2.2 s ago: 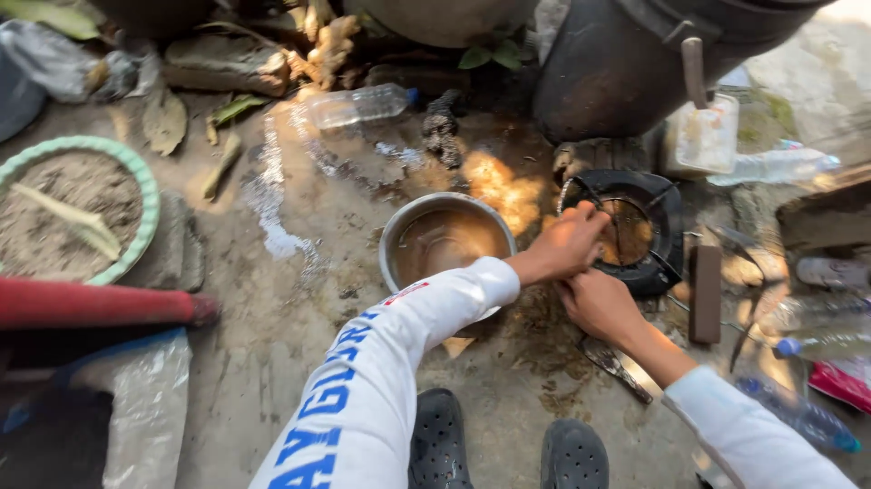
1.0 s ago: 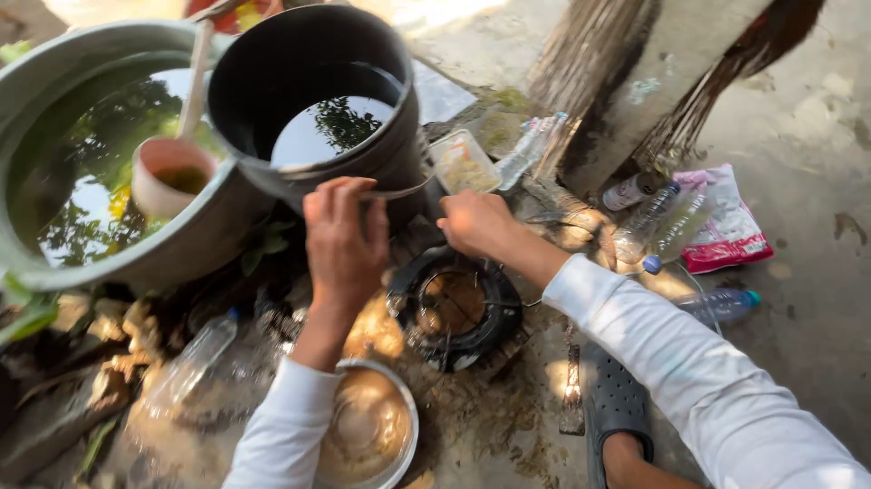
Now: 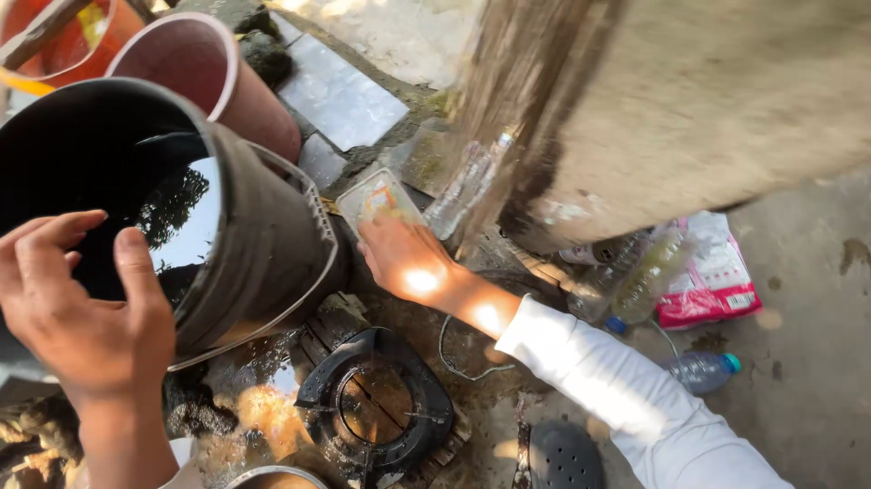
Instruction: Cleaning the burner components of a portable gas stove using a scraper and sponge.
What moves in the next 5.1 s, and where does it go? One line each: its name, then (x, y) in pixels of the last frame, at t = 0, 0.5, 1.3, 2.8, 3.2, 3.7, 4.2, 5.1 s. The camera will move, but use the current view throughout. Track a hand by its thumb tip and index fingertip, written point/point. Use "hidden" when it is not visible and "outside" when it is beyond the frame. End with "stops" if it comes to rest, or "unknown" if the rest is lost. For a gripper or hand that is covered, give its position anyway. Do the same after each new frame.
clear plastic container lid: (378, 204) hidden hidden (357, 168) (357, 168) (357, 168) (357, 168) (407, 186)
left hand: (139, 251)/(112, 241) (222, 310)/(136, 284) (246, 286)/(173, 247) outside outside (159, 403)/(59, 314) (178, 380)/(80, 290) (229, 332)/(129, 295)
right hand: (364, 253)/(373, 243) (228, 286)/(206, 254) (277, 253)/(262, 212) (3, 450)/outside outside (259, 340)/(154, 248) (383, 263)/(383, 241) (414, 240)/(410, 230)

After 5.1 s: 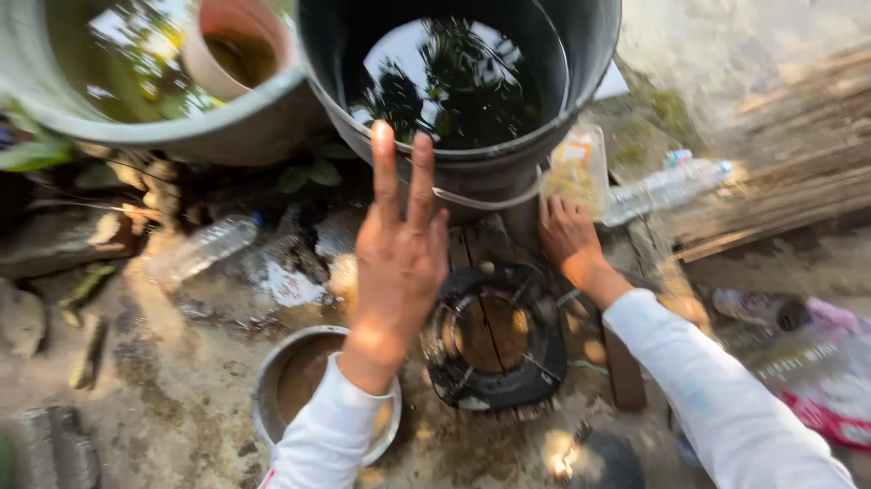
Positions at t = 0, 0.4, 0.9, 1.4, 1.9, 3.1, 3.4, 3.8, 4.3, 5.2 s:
clear plastic container lid: (576, 171) (593, 184) (639, 186) (629, 283) (603, 290) stops
small rectangular plastic container: (576, 178) (576, 178) (576, 178) (576, 178) (576, 178) (565, 195) (566, 195) (572, 203) (574, 216) (592, 201)
orange detergent packet: hidden hidden (599, 184) (599, 184) (570, 171) (565, 178) (561, 182) (564, 181) (590, 170) (569, 214)
left hand: (440, 212)/(424, 139) (477, 241)/(435, 160) (533, 289)/(540, 277) (508, 282)/(508, 265) (438, 282)/(433, 259) (549, 232)/(551, 204) (565, 242)/(558, 200) (568, 253)/(554, 246) (554, 200)/(529, 167) (554, 206)/(559, 188)
right hand: (551, 221)/(552, 211) (575, 229)/(576, 218) (643, 220)/(655, 224) (601, 329)/(623, 318) (565, 171)/(576, 157) (563, 183)/(588, 167) (566, 183)/(571, 170) (571, 169)/(569, 160) (602, 164)/(607, 149) (609, 199)/(608, 184)

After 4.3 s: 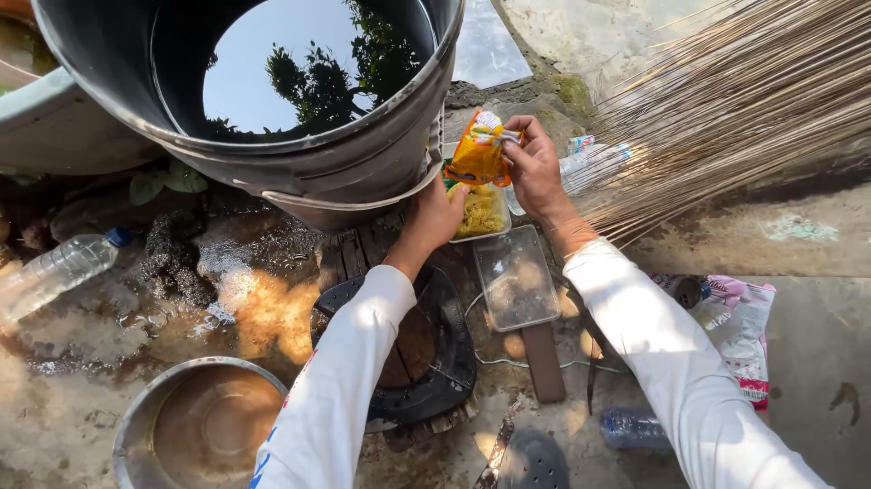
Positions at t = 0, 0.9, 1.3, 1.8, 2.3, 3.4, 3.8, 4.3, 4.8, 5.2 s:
small rectangular plastic container: (478, 201) (477, 182) (477, 182) (477, 182) (477, 182) (477, 182) (477, 182) (477, 182) (462, 146) (461, 150)
orange detergent packet: (480, 149) (462, 200) (461, 196) (467, 201) (470, 200) (479, 203) (480, 211) (482, 177) (465, 164) (459, 162)
left hand: (465, 187)/(434, 153) (462, 193)/(464, 173) (457, 178)/(468, 167) (459, 203)/(455, 186) (477, 208)/(468, 161) (471, 182)/(473, 154) (465, 179)/(466, 167) (464, 167)/(471, 137) (455, 201)/(434, 153) (456, 219)/(451, 177)
right hand: (504, 144)/(507, 128) (513, 181)/(511, 165) (496, 187)/(493, 168) (482, 215)/(477, 184) (486, 195)/(482, 182) (485, 182)/(484, 160) (478, 178)/(475, 154) (490, 139)/(492, 131) (489, 112)/(490, 110) (472, 139)/(473, 145)

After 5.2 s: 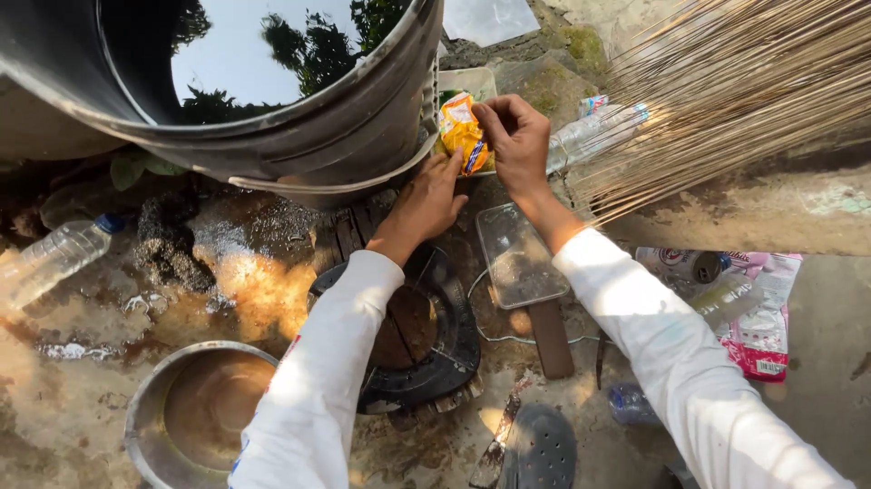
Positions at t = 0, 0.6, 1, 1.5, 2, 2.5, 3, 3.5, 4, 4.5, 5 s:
black stove burner pan support: (406, 329) (388, 344) (385, 340) (391, 331) (387, 322) (388, 301) (397, 290) (391, 295) (394, 302) stops
orange detergent packet: (464, 132) (458, 141) (458, 141) (458, 141) (458, 141) (458, 141) (458, 141) (458, 141) (453, 135) (449, 111) (448, 104)
yellow mesh sponge: (441, 162) (441, 162) (441, 162) (441, 162) (441, 162) (441, 162) (441, 162) (441, 162) (441, 162) (441, 162) (440, 142)
left hand: (461, 194)/(455, 148) (305, 277)/(300, 263) (318, 317)/(308, 300) (323, 320)/(310, 315) (310, 324)/(304, 321) (318, 326)/(315, 323) (324, 328)/(319, 323) (322, 328)/(313, 317) (289, 328)/(267, 310) (295, 338)/(278, 317) (307, 341)/(287, 316)
right hand: (478, 107)/(479, 113) (350, 288)/(348, 272) (356, 340)/(338, 295) (384, 323)/(376, 321) (417, 377)/(419, 333) (351, 399)/(325, 363) (395, 421)/(368, 384) (422, 327)/(418, 320) (455, 172)/(456, 157) (455, 150)/(450, 148) (447, 125)/(453, 117)

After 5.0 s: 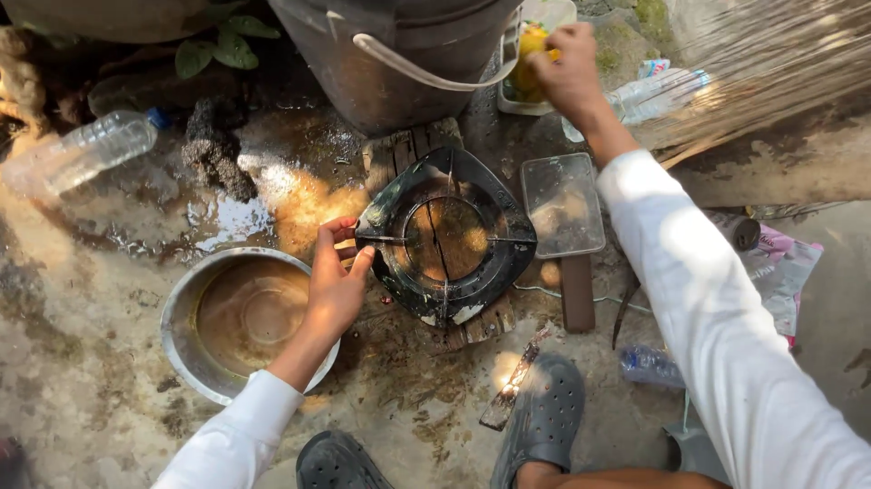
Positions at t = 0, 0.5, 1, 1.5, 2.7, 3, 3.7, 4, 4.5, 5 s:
black stove burner pan support: (446, 238) (457, 233) (459, 238) (459, 239) (454, 238) (456, 247) (433, 229) (444, 232) (436, 224) (424, 208)
orange detergent packet: (533, 43) (532, 67) stops
yellow mesh sponge: (532, 73) (544, 113) (407, 174) (401, 237) (414, 239) (429, 239) (468, 285) (589, 294) (498, 275) (477, 265)
left hand: (370, 251)/(353, 223) (382, 260)/(370, 231) (387, 260)/(367, 236) (387, 262)/(372, 249) (387, 259)/(372, 247) (392, 260)/(375, 250) (403, 305)/(385, 291) (383, 284)/(375, 272) (384, 210)/(374, 213) (375, 205)/(401, 211)
right hand: (536, 61)/(541, 55) (584, 75)/(548, 66) (389, 213)/(387, 195) (393, 230)/(390, 222) (396, 247)/(390, 233) (397, 240)/(405, 230) (473, 272)/(483, 249) (599, 252)/(609, 233) (490, 277)/(499, 250) (458, 273)/(462, 249)

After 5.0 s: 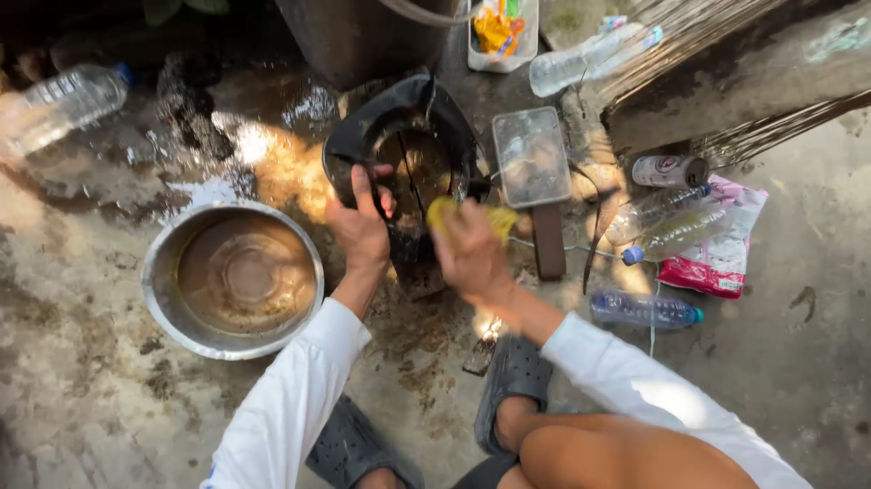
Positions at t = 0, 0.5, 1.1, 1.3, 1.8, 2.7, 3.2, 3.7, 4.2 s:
black stove burner pan support: (406, 170) (413, 177) (412, 185) (418, 169) (414, 183) (413, 193) (420, 191) (411, 191) (405, 187)
yellow mesh sponge: (460, 217) (465, 202) (452, 220) (448, 236) (480, 201) (464, 207) (441, 238) (462, 213) (441, 238)
left hand: (359, 168)/(384, 175) (369, 177)/(382, 173) (367, 188)/(382, 185) (375, 178)/(392, 179) (352, 189)/(374, 188) (352, 193)/(380, 189) (356, 194)/(385, 190) (345, 193)/(372, 190) (339, 193)/(366, 191)
right hand: (442, 231)/(444, 207) (465, 222)/(460, 201) (462, 232)/(452, 213) (448, 248)/(443, 224) (469, 237)/(466, 213) (464, 234)/(457, 213) (448, 240)/(449, 233) (455, 248)/(447, 237) (446, 253)/(435, 225)

